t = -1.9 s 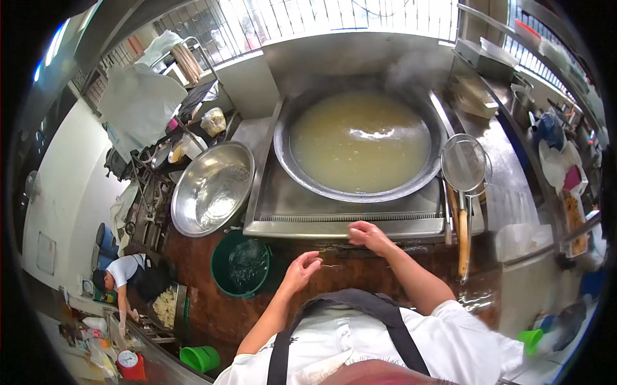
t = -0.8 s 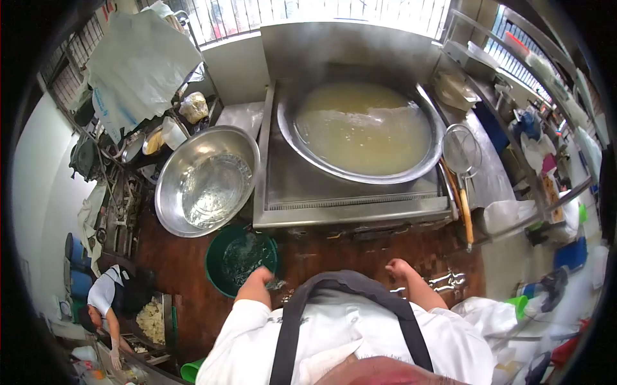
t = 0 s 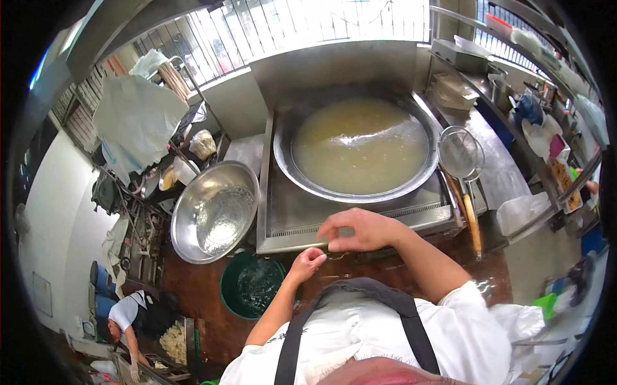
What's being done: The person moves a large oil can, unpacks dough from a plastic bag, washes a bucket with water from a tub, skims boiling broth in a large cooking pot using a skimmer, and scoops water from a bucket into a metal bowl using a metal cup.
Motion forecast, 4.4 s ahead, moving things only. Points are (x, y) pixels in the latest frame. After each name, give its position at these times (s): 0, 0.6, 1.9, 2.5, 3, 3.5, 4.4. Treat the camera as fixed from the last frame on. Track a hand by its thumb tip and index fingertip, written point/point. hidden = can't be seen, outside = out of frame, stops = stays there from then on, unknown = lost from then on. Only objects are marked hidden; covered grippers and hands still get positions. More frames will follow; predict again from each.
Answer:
left hand: (326, 256)/(323, 258) (311, 279)/(307, 278) (329, 255)/(327, 251) (370, 247)/(365, 228) outside (492, 141)/(431, 29) (504, 144)/(442, 28)
right hand: (335, 246)/(326, 233) (432, 319)/(435, 322) (367, 260)/(365, 251) (402, 235)/(399, 226) (539, 84)/(547, 43) (544, 101)/(549, 54) (556, 112)/(558, 69)

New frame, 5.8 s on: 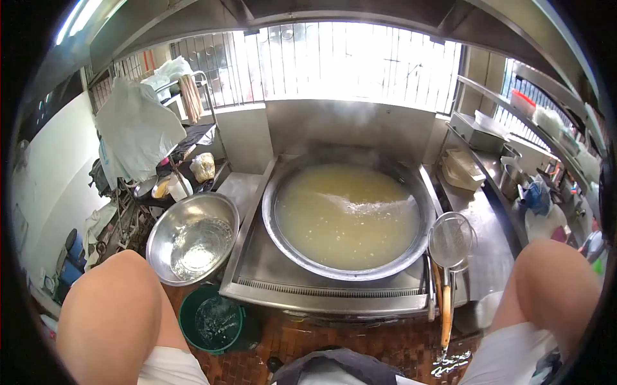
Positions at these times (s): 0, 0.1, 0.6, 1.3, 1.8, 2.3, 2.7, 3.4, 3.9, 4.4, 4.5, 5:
left hand: outside/(233, 384) outside/(221, 363) outside/(193, 350) outside/(87, 322) (298, 327)/(289, 310) (265, 309)/(264, 291) (259, 305)/(260, 290) (262, 309)/(264, 296) (263, 313)/(264, 300) (264, 318)/(267, 304) stops
right hand: (552, 321)/(576, 291) (555, 317)/(577, 286) (555, 308)/(570, 273) (564, 282)/(571, 236) (332, 328)/(335, 322) (290, 319)/(290, 308) (292, 313)/(292, 302) (298, 319)/(297, 308) (297, 324)/(297, 313) (298, 329)/(299, 318) stops

